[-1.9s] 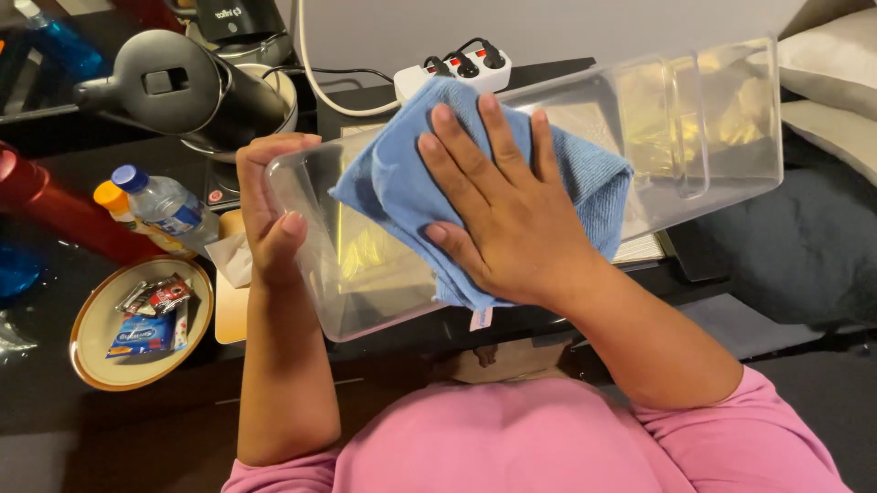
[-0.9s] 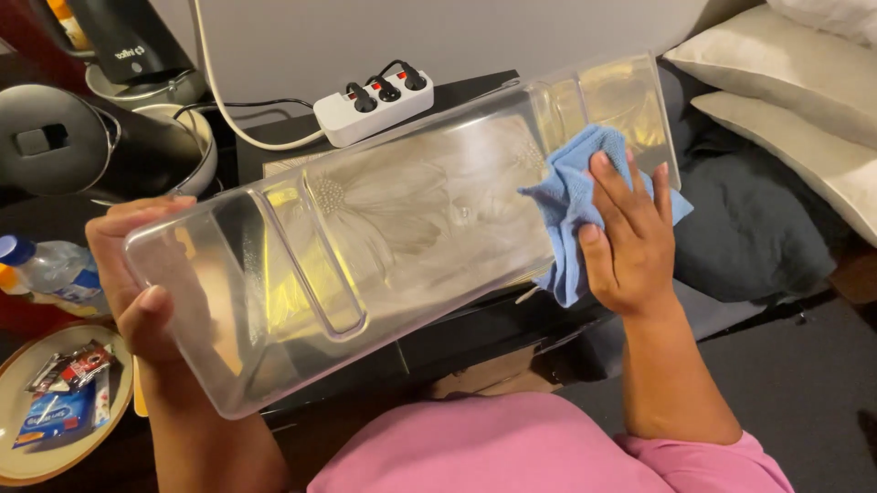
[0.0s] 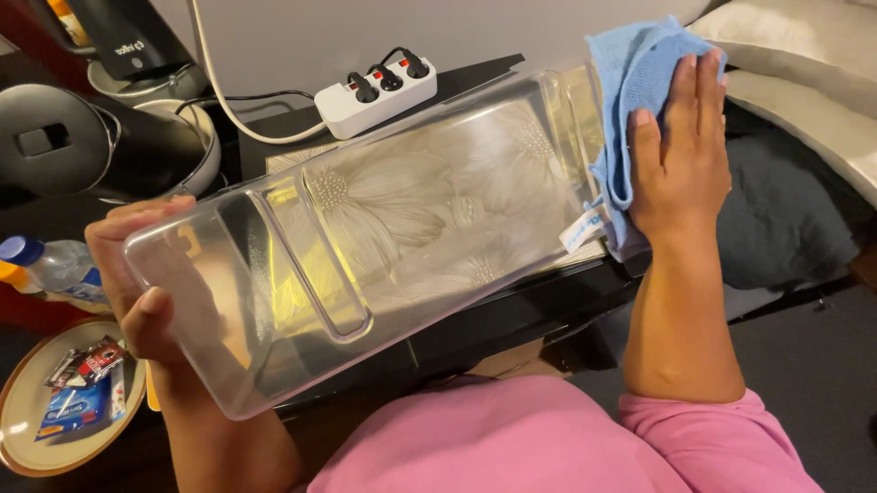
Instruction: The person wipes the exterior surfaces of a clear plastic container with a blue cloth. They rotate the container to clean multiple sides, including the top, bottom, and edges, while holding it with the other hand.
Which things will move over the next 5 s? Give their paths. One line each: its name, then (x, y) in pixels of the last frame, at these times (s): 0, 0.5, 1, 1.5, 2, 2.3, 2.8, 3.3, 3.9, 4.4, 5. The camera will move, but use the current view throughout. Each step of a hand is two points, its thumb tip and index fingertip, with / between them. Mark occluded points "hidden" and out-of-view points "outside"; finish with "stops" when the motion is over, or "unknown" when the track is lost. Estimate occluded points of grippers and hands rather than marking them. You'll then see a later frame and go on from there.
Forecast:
clear plastic container: (411, 230) (415, 215) (413, 212) (420, 193) (387, 206) (349, 224) (365, 214) (360, 221) (390, 200) (405, 198) (402, 184)
blue cloth: (651, 123) (471, 244) (521, 233) (630, 156) (436, 280) (302, 340) (237, 300) (243, 314) (281, 242) (330, 206) (353, 269)
left hand: (163, 293)/(151, 225) (154, 286)/(148, 215) (151, 283)/(146, 213) (145, 260)/(147, 200) (143, 277)/(152, 203) (107, 264)/(160, 196) (130, 216)/(157, 174) (118, 230)/(168, 193) (130, 252)/(148, 188) (136, 270)/(145, 189) (140, 237)/(139, 183)
right hand: (648, 116)/(688, 62) (467, 301)/(454, 222) (518, 286)/(519, 217) (631, 204)/(635, 154) (421, 333)/(417, 285) (285, 401)/(265, 350) (178, 328)/(123, 272) (189, 380)/(145, 296) (219, 281)/(203, 172) (254, 214)/(267, 108) (327, 300)/(313, 238)

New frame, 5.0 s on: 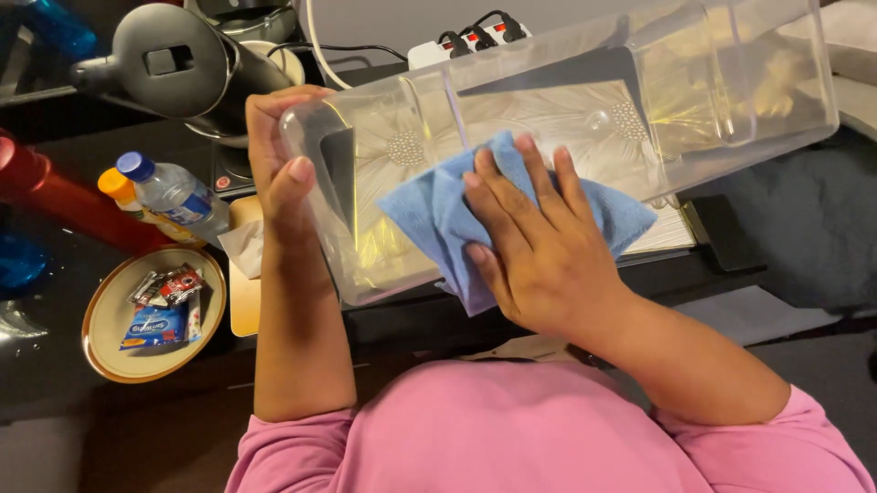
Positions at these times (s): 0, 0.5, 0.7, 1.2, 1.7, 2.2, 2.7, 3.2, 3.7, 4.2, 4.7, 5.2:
clear plastic container: (562, 137) (549, 143) (552, 147) (557, 160) (556, 168) (549, 175) (538, 175) (532, 181) (523, 187) (530, 177) (527, 181) (538, 162)
blue cloth: (504, 216) (578, 109) (681, 99) (544, 169) (733, 140) (587, 230) (786, 154) (773, 77) (816, 120) (795, 84) (817, 107) (765, 160)
left hand: (308, 159)/(303, 107) (310, 182)/(297, 114) (312, 184)/(300, 114) (318, 205)/(301, 127) (317, 205)/(301, 132) (316, 222)/(299, 139) (316, 225)/(297, 144) (302, 226)/(285, 149) (298, 228)/(282, 152) (289, 239)/(277, 147) (299, 211)/(285, 141) (298, 195)/(288, 127)
right hand: (472, 245)/(469, 181) (534, 71)/(535, 10) (655, 30)/outside (483, 201)/(509, 101) (724, 147)/(736, 86) (573, 302)/(567, 214) (781, 190)/(769, 140) outside/(786, 30) (786, 128)/(852, 49) (768, 42)/outside (857, 89)/(832, 118) (765, 187)/(768, 118)

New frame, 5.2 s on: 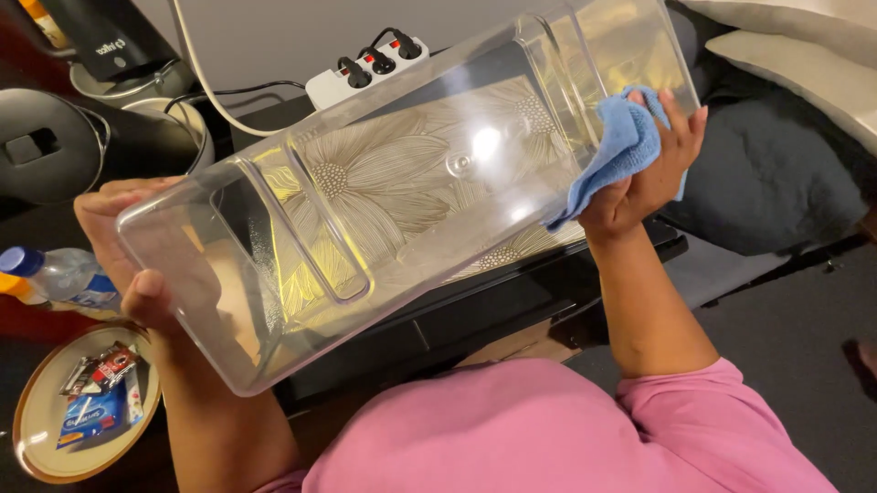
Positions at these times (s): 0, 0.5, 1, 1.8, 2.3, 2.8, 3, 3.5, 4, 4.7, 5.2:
clear plastic container: (418, 185) (414, 176) (409, 174) (413, 183) (426, 184) (418, 177) (414, 177) (404, 192) (375, 202) (419, 191) (435, 193)
blue cloth: (626, 148) (503, 204) (365, 291) (383, 292) (644, 114) (561, 116) (524, 116) (298, 262) (297, 287) (598, 113) (461, 175)
left hand: (149, 274)/(137, 204) (146, 253)/(138, 194) (145, 251)/(143, 185) (154, 254)/(146, 188) (157, 262)/(144, 199) (169, 270)/(147, 196) (162, 271)/(152, 194) (132, 231)/(173, 194) (98, 240)/(176, 191) (154, 263)/(165, 200) (171, 297)/(154, 216)
right hand: (627, 176)/(624, 106) (488, 248)/(482, 190) (350, 319)/(328, 270) (367, 319)/(337, 274) (656, 87)/(672, 30) unknown

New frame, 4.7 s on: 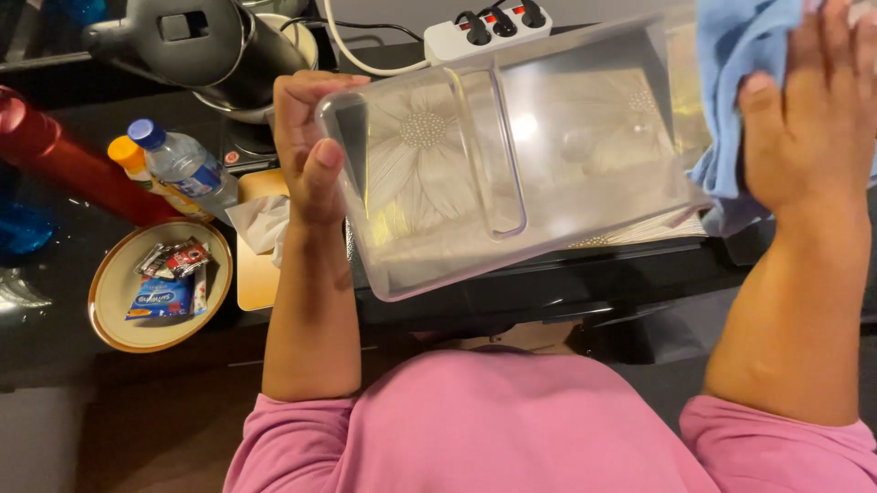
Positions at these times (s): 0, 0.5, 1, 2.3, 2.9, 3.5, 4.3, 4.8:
clear plastic container: (596, 137) (596, 147) (582, 160) (572, 153) (593, 148) (597, 140) (587, 152) (595, 144)
blue cloth: (761, 110) (625, 136) (795, 107) (765, 150) (590, 207) (418, 244) (452, 226) (588, 134)
left hand: (332, 147)/(338, 93) (338, 184)/(326, 106) (327, 180)/(319, 115) (322, 169)/(312, 109) (331, 169)/(322, 103) (328, 156)/(330, 99) (299, 135)/(340, 121) (328, 162)/(343, 111)
right hand: (760, 82)/(797, 19) (559, 139)/(581, 43) (842, 22)/outside (765, 202)/(796, 117) (574, 274)/(570, 205) (342, 316)/(314, 253) (364, 286)/(326, 211) (533, 127)/(537, 40)

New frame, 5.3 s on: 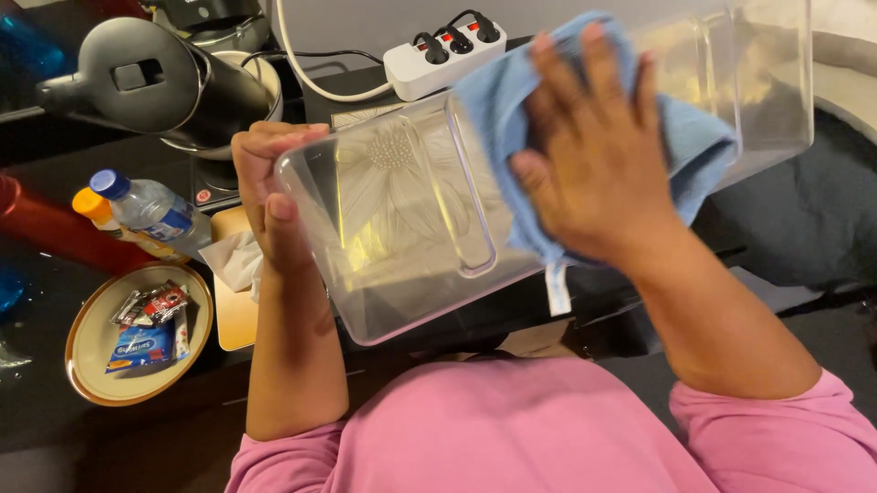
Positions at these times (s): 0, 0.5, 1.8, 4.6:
clear plastic container: (545, 157) (538, 169) (523, 171) hidden
blue cloth: (589, 144) (680, 96) (791, 137) (437, 401)
left hand: (280, 201)/(294, 147) (289, 212)/(281, 154) (252, 271)/(259, 169) outside
right hand: (513, 159)/(522, 81) (657, 68)/(672, 29) outside/(859, 40) (450, 414)/(450, 378)

